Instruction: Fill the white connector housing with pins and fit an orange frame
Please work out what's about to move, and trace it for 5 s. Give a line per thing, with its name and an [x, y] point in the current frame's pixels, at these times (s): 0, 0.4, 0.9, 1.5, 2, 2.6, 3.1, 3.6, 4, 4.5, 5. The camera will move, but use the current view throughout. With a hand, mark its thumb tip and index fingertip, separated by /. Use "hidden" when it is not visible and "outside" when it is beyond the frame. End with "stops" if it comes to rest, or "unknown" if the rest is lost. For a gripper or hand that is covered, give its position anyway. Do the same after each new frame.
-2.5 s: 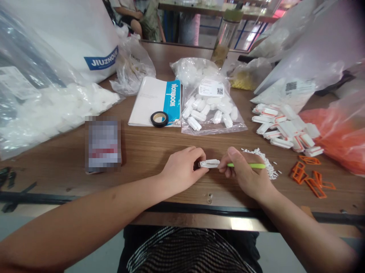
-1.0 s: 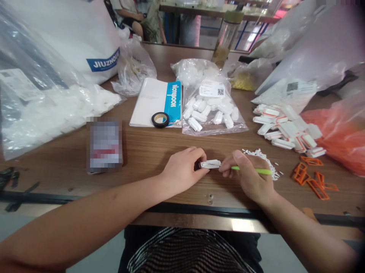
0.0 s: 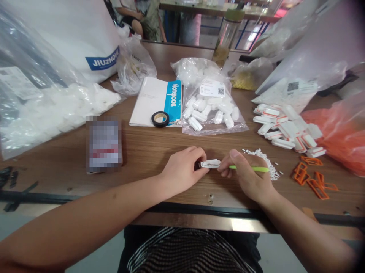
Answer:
green-handled pick tool: [249, 168] [250, 167] [252, 171] [256, 164] [252, 167] [252, 165] [254, 166] [259, 166] [252, 164] [253, 168] [256, 165]
right hand: [232, 153]/[222, 171] [235, 151]/[223, 169] [237, 155]/[224, 171] [240, 148]/[229, 166] [232, 151]/[223, 168] [234, 149]/[224, 167] [238, 149]/[227, 169] [241, 149]/[230, 168] [234, 147]/[225, 167] [235, 151]/[226, 170] [240, 148]/[229, 167]

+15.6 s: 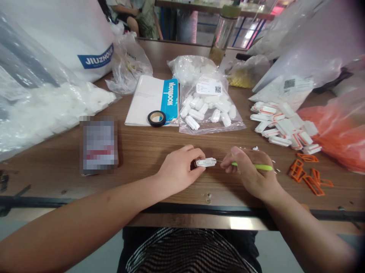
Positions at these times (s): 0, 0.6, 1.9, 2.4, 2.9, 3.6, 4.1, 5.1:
green-handled pick tool: [252, 166] [253, 160] [254, 159] [253, 159] [253, 163] [255, 164] [250, 165] [251, 160]
right hand: [233, 151]/[224, 167] [239, 148]/[229, 155] [249, 138]/[253, 170] [249, 139]/[251, 170] [245, 146]/[252, 174] [248, 145]/[255, 175] [240, 148]/[249, 174] [227, 155]/[229, 156]

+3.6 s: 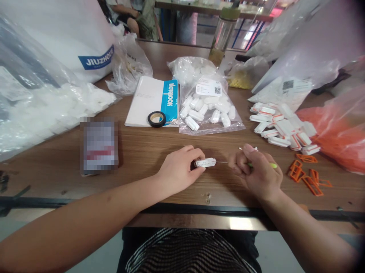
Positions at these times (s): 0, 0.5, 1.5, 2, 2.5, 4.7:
right hand: [248, 145]/[254, 175] [239, 148]/[248, 175] [226, 155]/[229, 156] [242, 149]/[241, 170] [243, 148]/[238, 169] unknown

